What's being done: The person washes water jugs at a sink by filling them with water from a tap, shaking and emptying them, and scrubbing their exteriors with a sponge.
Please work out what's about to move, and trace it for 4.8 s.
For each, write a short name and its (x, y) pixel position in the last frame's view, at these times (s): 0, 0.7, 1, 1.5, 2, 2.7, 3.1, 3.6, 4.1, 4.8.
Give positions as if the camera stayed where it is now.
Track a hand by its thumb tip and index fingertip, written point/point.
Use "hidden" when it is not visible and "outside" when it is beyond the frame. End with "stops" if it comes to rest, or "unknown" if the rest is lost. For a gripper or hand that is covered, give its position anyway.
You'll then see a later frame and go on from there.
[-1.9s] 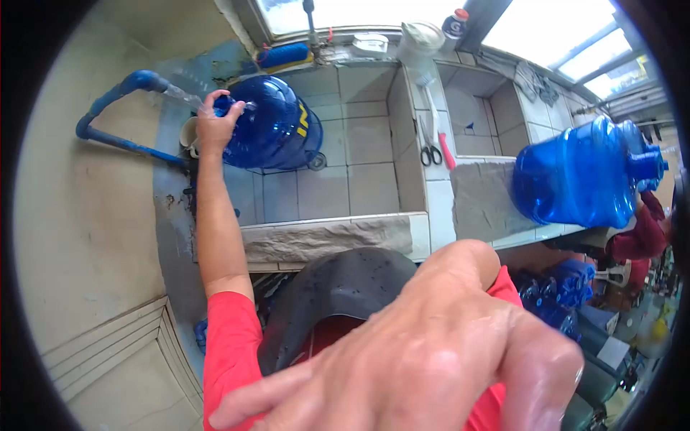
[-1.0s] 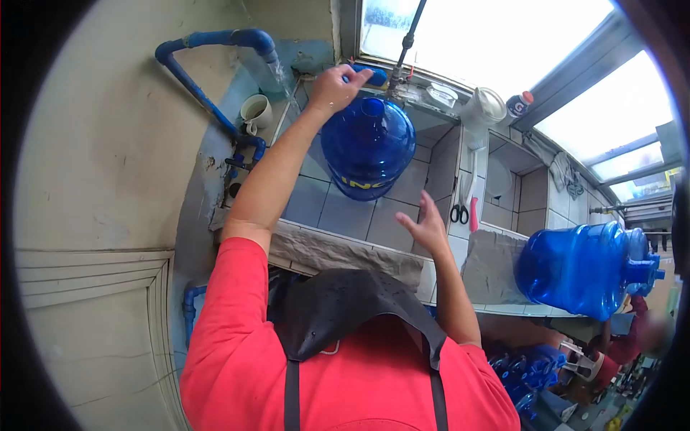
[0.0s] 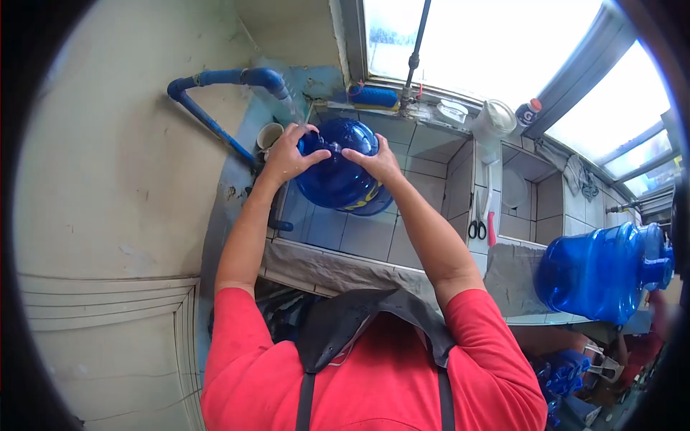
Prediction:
blue water jug with yellow lettering: (343, 167) (370, 183) (388, 185) (376, 190) (370, 190) (394, 172) (415, 157) (429, 143) (448, 131) (450, 130)
left hand: (328, 153)/(315, 132) (369, 164)/(362, 145) (397, 150)/(388, 145) (254, 141)/(261, 142) (235, 182)/(243, 183) (258, 169)/(268, 168) (320, 167)/(336, 158) (363, 150)/(383, 136) (378, 166)/(394, 128) (364, 132)/(384, 117)
right hand: (345, 154)/(380, 134) (411, 224)/(420, 215) (417, 248)/(424, 243) (465, 198)/(430, 194) (455, 203)/(454, 181) (475, 199)/(485, 166) (466, 203)/(508, 123) (446, 217)/(455, 120) (459, 229)/(471, 99) (474, 217)/(485, 102)

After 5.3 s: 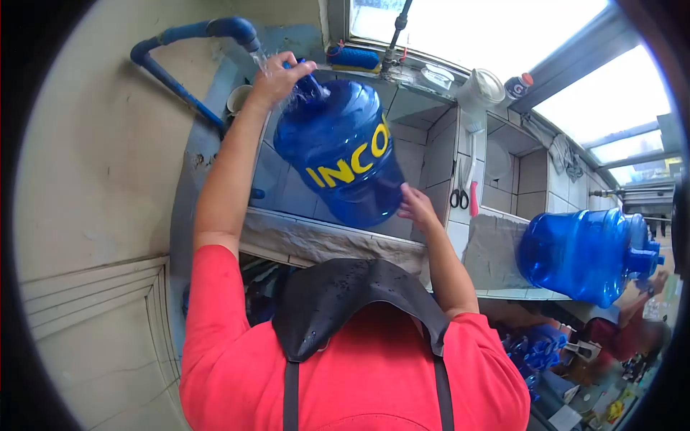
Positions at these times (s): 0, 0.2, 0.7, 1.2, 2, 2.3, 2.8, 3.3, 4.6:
blue water jug with yellow lettering: (340, 151) (322, 147) (320, 131) (351, 155) stops
small blue jug cap: hidden (302, 86) hidden hidden (347, 120) stops
left hand: (311, 66)/(292, 74) (323, 84)/(304, 83) (322, 110)/(311, 97) (383, 131)/(383, 103) (271, 217)/(270, 195) (153, 180)/(120, 134) unknown
right hand: (404, 183)/(402, 188) (384, 205)/(390, 202) (386, 221)/(394, 213) (387, 222)/(394, 213) (386, 224)/(393, 216) (381, 220)/(383, 211) (542, 399)/(344, 410) (635, 348)/outside (637, 337)/outside

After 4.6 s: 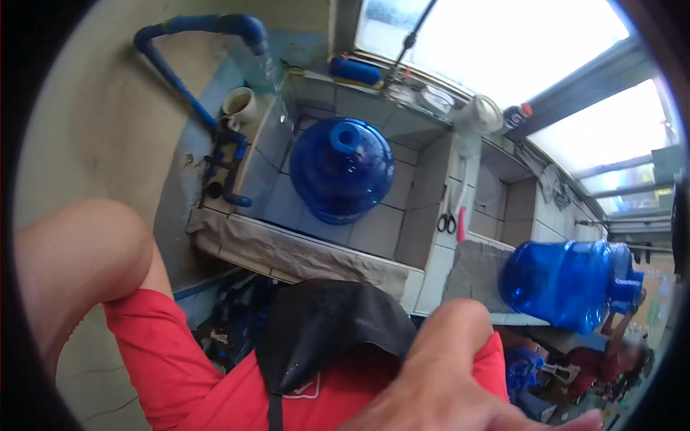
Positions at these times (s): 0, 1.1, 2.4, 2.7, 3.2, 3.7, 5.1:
blue water jug with yellow lettering: (341, 169) (341, 169) (341, 169) (341, 169) (341, 169) (332, 183) (315, 136)
right hand: (625, 371)/outside (562, 292)/(541, 265) (630, 315)/(629, 273) (623, 299)/(618, 255) (493, 121)/(459, 102) (230, 88)/(247, 92) outside

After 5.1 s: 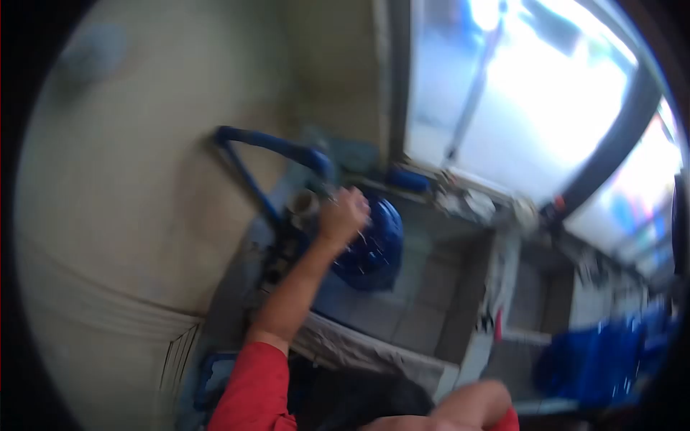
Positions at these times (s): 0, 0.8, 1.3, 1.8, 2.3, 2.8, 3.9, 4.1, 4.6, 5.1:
blue water jug with yellow lettering: (369, 242) (374, 256) (375, 257) (373, 257) (372, 252) (404, 277) (407, 262) (415, 264) (450, 241) (464, 215)
left hand: (365, 198)/(357, 198) (354, 238)/(355, 214) (357, 216)/(351, 195) (359, 222)/(352, 201) (360, 225)/(352, 204) (427, 283)/(420, 265) (269, 239)/(281, 234) (294, 236)/(305, 235) (376, 229)/(391, 233) (412, 232)/(427, 237)
right hand: outside (419, 322)/(427, 323) (425, 333)/(431, 333) (426, 336)/(432, 335) (424, 337)/(431, 337) (444, 306)/(418, 317) (487, 317)/(499, 279) (485, 298)/(501, 263) (472, 316)/(546, 221) (444, 296)/(469, 169)

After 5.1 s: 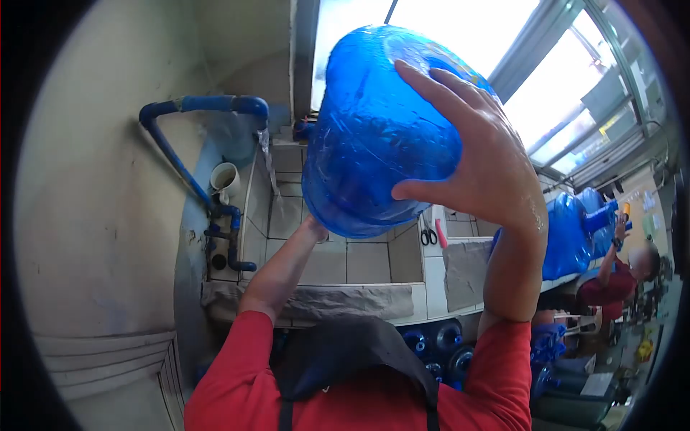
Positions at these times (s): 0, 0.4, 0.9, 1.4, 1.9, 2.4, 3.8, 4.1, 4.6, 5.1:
blue water jug with yellow lettering: (388, 135) (376, 148) (333, 166) (352, 168) (389, 205) (450, 207) (540, 248) stops
blue water jug: (563, 237) (563, 237) (563, 237) (563, 237) (553, 243) (551, 208) (549, 184) stops
left hand: (337, 171)/(352, 172) (345, 188)/(358, 190) (339, 200)/(349, 202) (338, 192)/(343, 192) (355, 108)/(348, 105) (494, 86)/(474, 77) (599, 203)/(604, 196) (597, 228)/(596, 211) (601, 272)/(617, 251) (464, 299)/(464, 291)
right hand: (407, 181)/(409, 72) (380, 197)/(359, 97) (355, 249)/(340, 163) (449, 313)/(482, 245) (597, 200)/(611, 199) (596, 169)/(605, 170) (378, 411)/(375, 415) (418, 404)/(414, 407) (389, 408)/(388, 411) (382, 408)/(380, 412)

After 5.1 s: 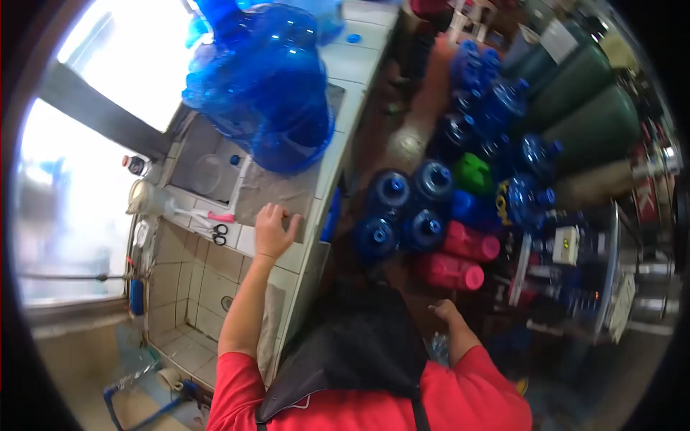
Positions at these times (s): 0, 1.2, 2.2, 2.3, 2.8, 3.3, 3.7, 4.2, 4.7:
blue water jug with yellow lettering: (376, 237) (375, 237) (317, 295) (281, 293) (158, 349) (177, 347) (173, 338) (174, 336) (185, 335)
pink-handled brush: (219, 217) (219, 217) (219, 217) (219, 217) (219, 217) (219, 217) (219, 217) (228, 212) (155, 236)
left hand: (296, 216)/(285, 215) (303, 217)/(283, 216) (211, 282)/(210, 282) (192, 306)/(193, 306) (148, 359)/(152, 358) (140, 348)/(138, 339) (150, 335)/(146, 335) (145, 350)/(148, 354) (153, 354)/(158, 355)
right hand: (427, 307)/(433, 308) (378, 240)/(379, 235) unknown

